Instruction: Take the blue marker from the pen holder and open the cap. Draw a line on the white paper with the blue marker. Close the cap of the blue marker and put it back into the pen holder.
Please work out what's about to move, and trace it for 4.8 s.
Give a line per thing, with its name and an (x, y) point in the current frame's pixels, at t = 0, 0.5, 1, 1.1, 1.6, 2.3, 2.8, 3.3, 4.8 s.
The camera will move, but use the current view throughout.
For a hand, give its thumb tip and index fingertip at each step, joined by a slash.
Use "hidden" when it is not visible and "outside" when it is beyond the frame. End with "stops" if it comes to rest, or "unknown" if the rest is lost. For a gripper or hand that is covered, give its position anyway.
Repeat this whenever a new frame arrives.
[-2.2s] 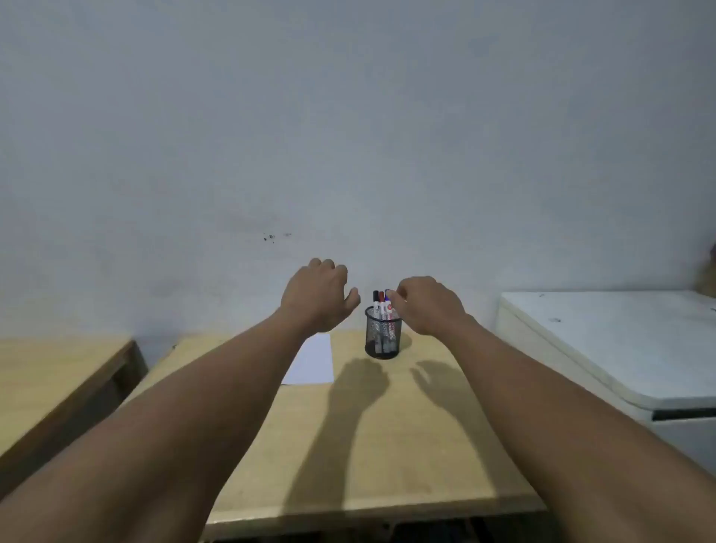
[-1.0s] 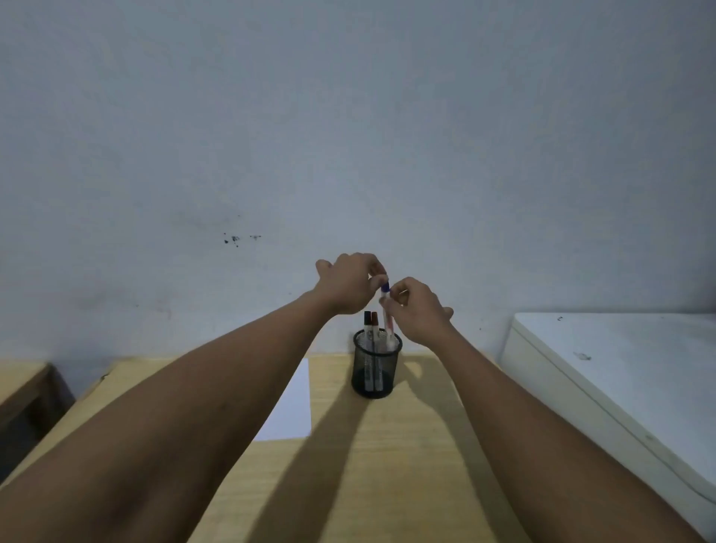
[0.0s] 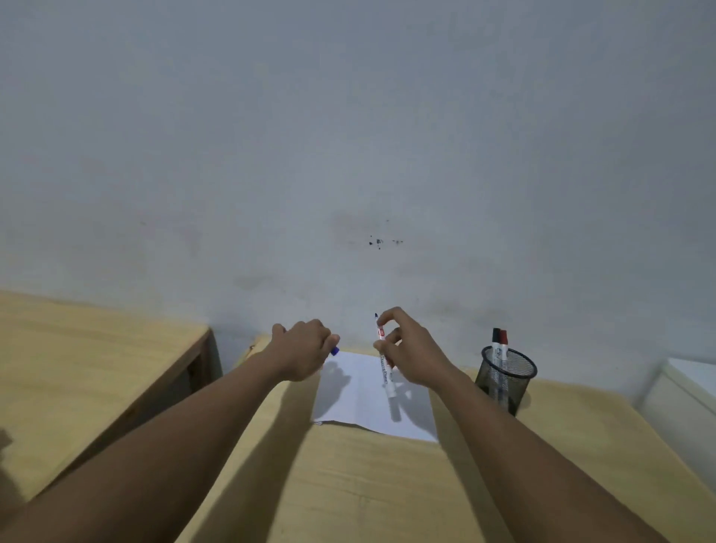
blue marker: (385, 358) (366, 319) (360, 335) (365, 337) (364, 340) (364, 339) (363, 340) (387, 316) (576, 288)
blue marker cap: (335, 350) (342, 386) (344, 390) (344, 389) (345, 389) (343, 387) (343, 387) (342, 383) (552, 261)
left hand: (328, 335)/(324, 356) (338, 374)/(329, 393) (337, 376)/(338, 389) (337, 375)/(336, 390) (339, 373)/(339, 392) (336, 375)/(331, 392) (336, 375)/(329, 394) (336, 372)/(331, 391) (541, 258)/(530, 257)
right hand: (379, 342)/(378, 330) (351, 327)/(354, 328) (340, 345)/(341, 350) (342, 345)/(344, 351) (343, 350)/(342, 355) (345, 347)/(343, 358) (343, 351)/(345, 362) (364, 322)/(359, 327) (557, 259)/(591, 247)

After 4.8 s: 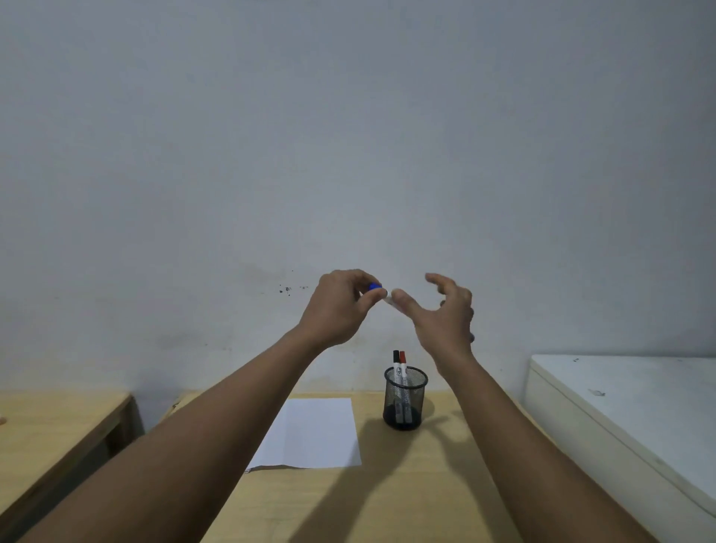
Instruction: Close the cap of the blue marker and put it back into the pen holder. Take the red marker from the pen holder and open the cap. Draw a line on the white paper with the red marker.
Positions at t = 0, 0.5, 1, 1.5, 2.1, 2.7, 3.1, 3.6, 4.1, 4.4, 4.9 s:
blue marker: (396, 305) (416, 332) (414, 370) (413, 380) (408, 390) stops
red marker: (405, 386) (405, 386) (405, 386) (405, 386) (412, 347) (391, 262) (377, 256) (352, 294) (301, 369) (289, 377) (290, 383)
blue marker cap: (374, 288) (415, 301) (415, 344) (412, 351) (409, 353) stops
red marker cap: (403, 357) (403, 357) hidden hidden (406, 318) (354, 272) (332, 264) (286, 314) (253, 419) (257, 427) (256, 426)
left hand: (381, 287)/(378, 287) (407, 306)/(403, 306) (405, 349)/(395, 345) (405, 353)/(405, 354) (411, 309)/(412, 315) (353, 269)/(353, 271) (332, 263)/(334, 265) (286, 311)/(283, 323) (255, 415)/(256, 418) (257, 424)/(259, 428) (256, 423)/(255, 428)
right hand: (391, 286)/(422, 275) (411, 316)/(415, 316) (414, 351)/(415, 356) (413, 350)/(414, 361) (408, 325)/(412, 329) (386, 259)/(393, 259) (345, 256)/(347, 258) (327, 292)/(328, 295) (275, 374)/(280, 374) (269, 389)/(271, 391) (270, 395)/(273, 403)

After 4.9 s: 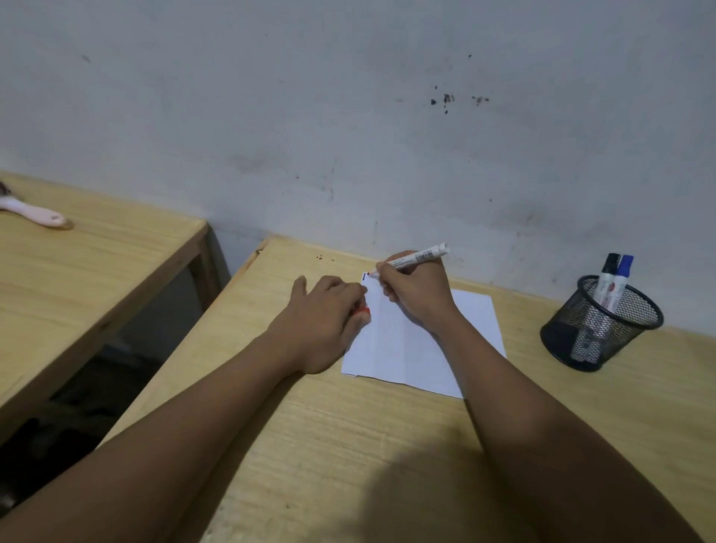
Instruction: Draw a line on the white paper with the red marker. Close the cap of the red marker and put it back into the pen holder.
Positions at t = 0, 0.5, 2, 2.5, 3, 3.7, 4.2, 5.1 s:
red marker: (411, 260) (408, 260) outside outside outside (691, 256) (624, 296) (606, 310)
red marker cap: (364, 311) (364, 312) outside outside outside (704, 207) (633, 252) (618, 262)
left hand: (364, 309)/(361, 312) (365, 308)/(362, 304) outside outside outside (654, 254)/(616, 236) (610, 274)/(593, 250) (618, 272)/(613, 245)
right hand: (380, 269)/(383, 279) (380, 270)/(383, 282) outside outside outside (713, 236)/(708, 233) (649, 268)/(637, 275) (651, 258)/(637, 280)

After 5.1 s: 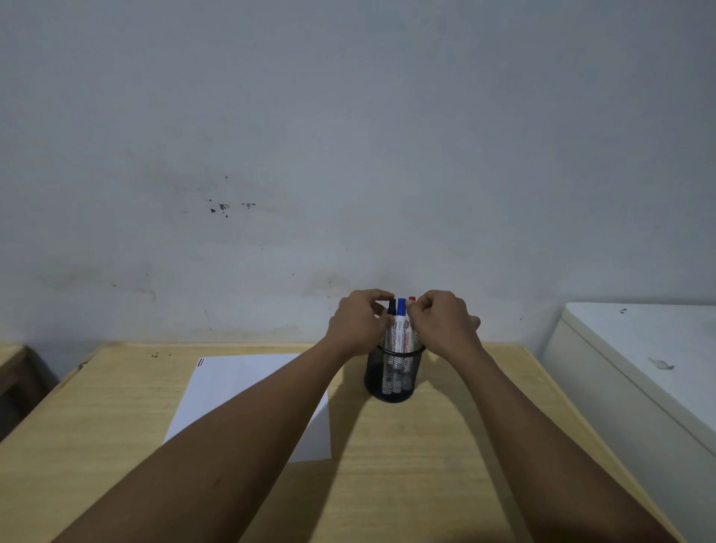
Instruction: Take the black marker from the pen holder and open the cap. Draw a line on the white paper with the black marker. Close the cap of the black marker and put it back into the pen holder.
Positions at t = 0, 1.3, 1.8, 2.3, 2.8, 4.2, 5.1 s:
black marker: (389, 345) (245, 202) (196, 283) (225, 314) (241, 328) (244, 331) (260, 301)
black marker cap: (392, 306) (162, 200) (130, 300) (153, 347) (185, 383) (186, 385) (176, 388)
left hand: (393, 313)/(391, 291) (179, 199)/(170, 202) (134, 298)/(148, 307) (155, 334)/(149, 370) (181, 385)/(196, 384) (185, 386)/(196, 382) (182, 386)/(176, 398)
right hand: (415, 296)/(415, 315) (275, 213)/(275, 217) (152, 281)/(154, 301) (199, 319)/(195, 326) (207, 346)/(216, 351) (213, 350)/(221, 354) (228, 313)/(231, 313)

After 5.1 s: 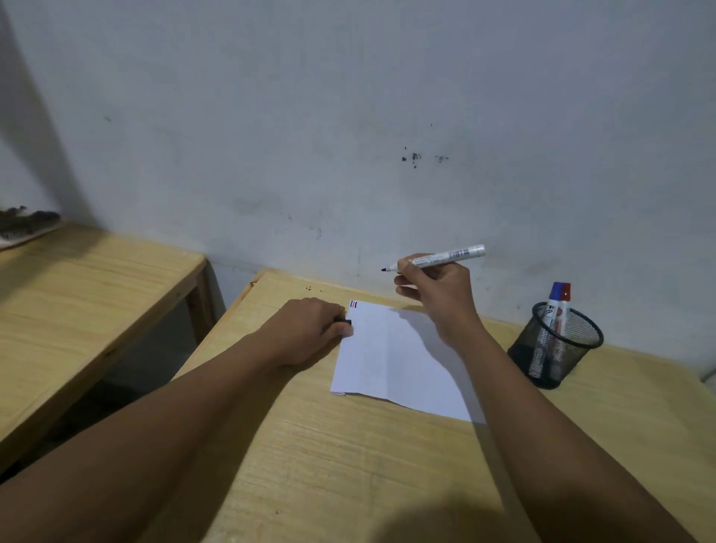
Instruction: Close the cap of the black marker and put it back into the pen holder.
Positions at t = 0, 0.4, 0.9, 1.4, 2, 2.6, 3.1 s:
black marker: (436, 259) (561, 236) outside outside (686, 294) (614, 292) (571, 332)
black marker cap: (345, 322) (435, 256) (694, 232) outside outside (633, 257) (582, 290)
left hand: (350, 322)/(337, 331) (434, 266)/(440, 256) (698, 246)/(705, 227) outside outside/(715, 217) (593, 349)/(554, 274) (573, 353)/(558, 307)
right hand: (401, 265)/(401, 265) (497, 242)/(501, 238) outside outside outside/(710, 237) (620, 274)/(632, 258) (587, 288)/(579, 277)

